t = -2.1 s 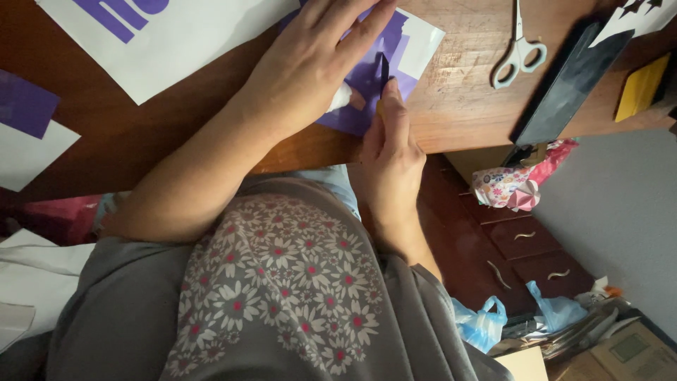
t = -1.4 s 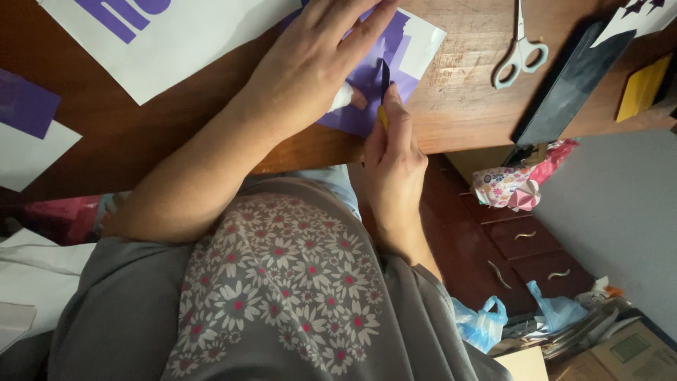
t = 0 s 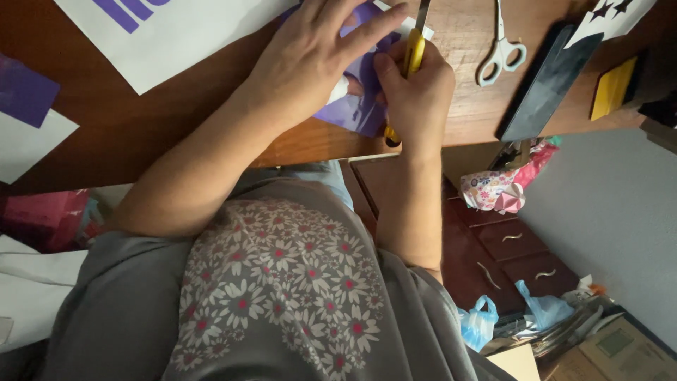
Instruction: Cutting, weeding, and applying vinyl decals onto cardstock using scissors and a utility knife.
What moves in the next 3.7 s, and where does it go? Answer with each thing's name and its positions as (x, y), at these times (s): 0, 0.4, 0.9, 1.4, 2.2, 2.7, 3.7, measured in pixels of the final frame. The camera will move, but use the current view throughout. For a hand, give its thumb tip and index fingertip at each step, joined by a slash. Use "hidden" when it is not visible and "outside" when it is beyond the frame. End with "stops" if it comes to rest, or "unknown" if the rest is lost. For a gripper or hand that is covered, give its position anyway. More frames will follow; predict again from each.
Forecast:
yellow utility knife: (411, 66) (412, 70) (418, 73) (413, 76) (440, 103) (448, 101) (448, 101)
small grey-handled scissors: (500, 44) (500, 44) (500, 44) (500, 44) (500, 44) (493, 52) (425, 82)
left hand: (363, 93)/(404, 7) (361, 98)/(399, 0) (362, 96)/(396, 2) (357, 91)/(400, 10) (361, 70)/(393, 2) unknown
right hand: (385, 59)/(392, 61) (385, 64)/(393, 61) (394, 57)/(395, 67) (383, 65)/(391, 64) (431, 100)/(450, 74) (501, 69)/(503, 61) (439, 109)/(453, 96)

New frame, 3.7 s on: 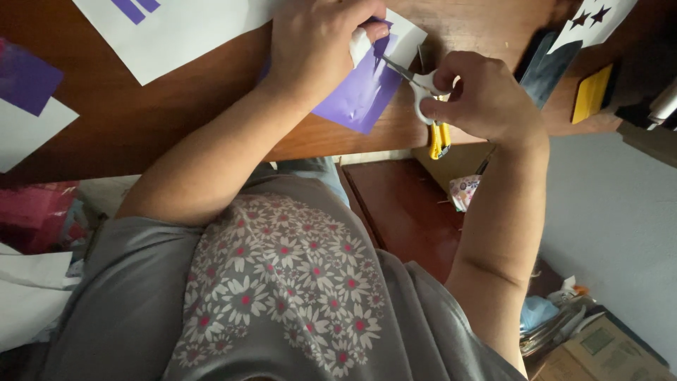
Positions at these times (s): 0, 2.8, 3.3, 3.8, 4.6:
small grey-handled scissors: (419, 83) (482, 43) stops
purple vinyl sheet on white backing: (362, 66) (357, 71) (358, 75) (358, 83) (364, 43)
right hand: (431, 109)/(444, 97) (366, 95)/(375, 97) (363, 100)/(371, 102) (369, 98)/(377, 101) (394, 82)/(398, 73)

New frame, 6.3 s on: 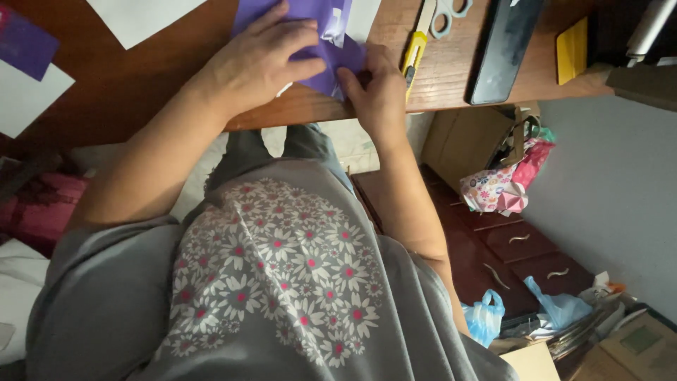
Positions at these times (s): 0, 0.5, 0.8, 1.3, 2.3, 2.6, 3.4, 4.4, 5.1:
purple vinyl sheet on white backing: (325, 30) (319, 22) (316, 23) (296, 24) (295, 35) stops
left hand: (303, 61)/(319, 61) (303, 75)/(306, 73) (297, 95)/(296, 77) (299, 83)/(277, 66) (288, 67)/(267, 67) (276, 58)/(272, 54) (249, 31)/(249, 51) (322, 130)/(275, 71) (307, 128)/(262, 72)
right hand: (343, 72)/(352, 56) (327, 74)/(343, 88) (310, 87)/(316, 79) (300, 99)/(302, 73) (336, 92)/(322, 85) (331, 90)/(323, 88) (288, 134)/(289, 86) (353, 33)/(310, 47) (317, 69)/(324, 53)

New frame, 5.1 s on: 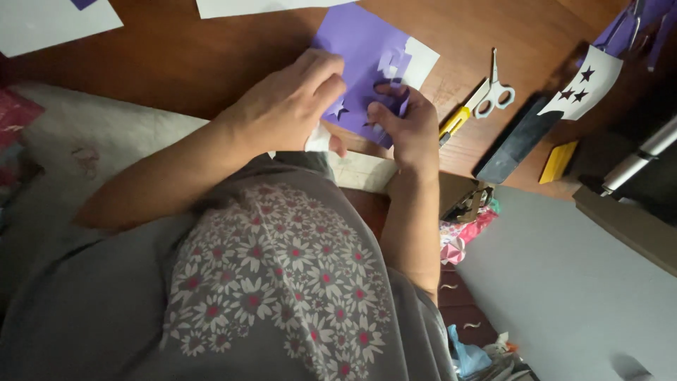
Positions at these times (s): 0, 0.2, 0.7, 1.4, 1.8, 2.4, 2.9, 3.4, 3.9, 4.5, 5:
purple vinyl sheet on white backing: (365, 70) (366, 66) (369, 65) (374, 62) (375, 60) (373, 60) (376, 60) (379, 61) (387, 64) (383, 76) (374, 80)
left hand: (352, 161)/(330, 94) (340, 121)/(344, 78) (344, 140)/(359, 81) (347, 126)/(356, 81) (351, 116)/(364, 57) (353, 111)/(359, 59) (361, 106)/(363, 52) (364, 92)/(364, 59) (377, 73)/(377, 73) (373, 62)/(366, 72) (365, 59)/(359, 71)
right hand: (369, 104)/(378, 90) (368, 102)/(376, 92) (369, 93)/(376, 97) (370, 94)/(375, 97) (371, 89)/(381, 81) (382, 73)/(381, 77) (383, 71)/(387, 72) (377, 89)/(382, 81) (366, 128)/(388, 87) (411, 142)/(406, 137) (410, 83)/(402, 62)

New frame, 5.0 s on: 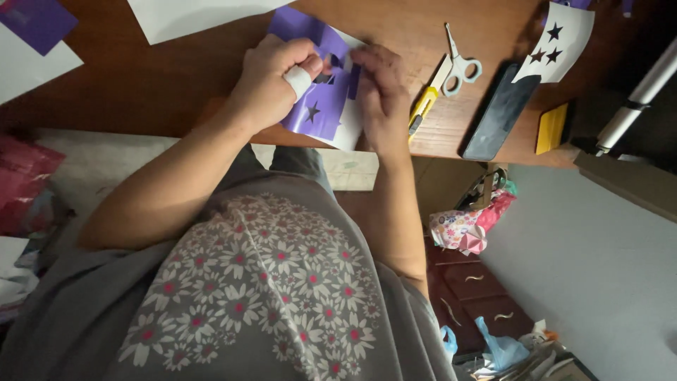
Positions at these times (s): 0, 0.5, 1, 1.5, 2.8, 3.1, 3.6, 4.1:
left hand: (318, 61)/(317, 73) (317, 62)/(322, 75) (322, 74)/(316, 78) (323, 93)/(308, 98) (317, 125)/(311, 92) (312, 117)/(311, 91) (312, 95)/(309, 91) (310, 135)/(310, 90)
right hand: (366, 76)/(352, 57) (352, 90)/(350, 70) (340, 128)/(347, 124) (316, 151)/(320, 147) (334, 117)/(340, 115) (326, 119)/(338, 115) (330, 114)/(339, 114) (329, 113)/(339, 113)

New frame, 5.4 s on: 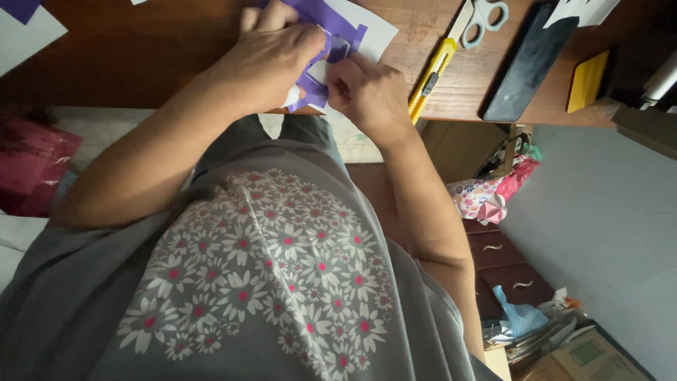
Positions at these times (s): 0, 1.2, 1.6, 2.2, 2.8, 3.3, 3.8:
left hand: (309, 108)/(311, 55) (301, 98)/(307, 52) (318, 109)/(306, 54) (293, 96)/(306, 52) (284, 67)/(302, 48) (293, 83)/(303, 41) (306, 56)/(323, 36)
right hand: (343, 77)/(340, 82) (332, 83)/(334, 86) (330, 82)/(334, 83) (330, 83)/(345, 80) (332, 76)/(340, 79) (335, 87)/(333, 76) (327, 101)/(330, 90)

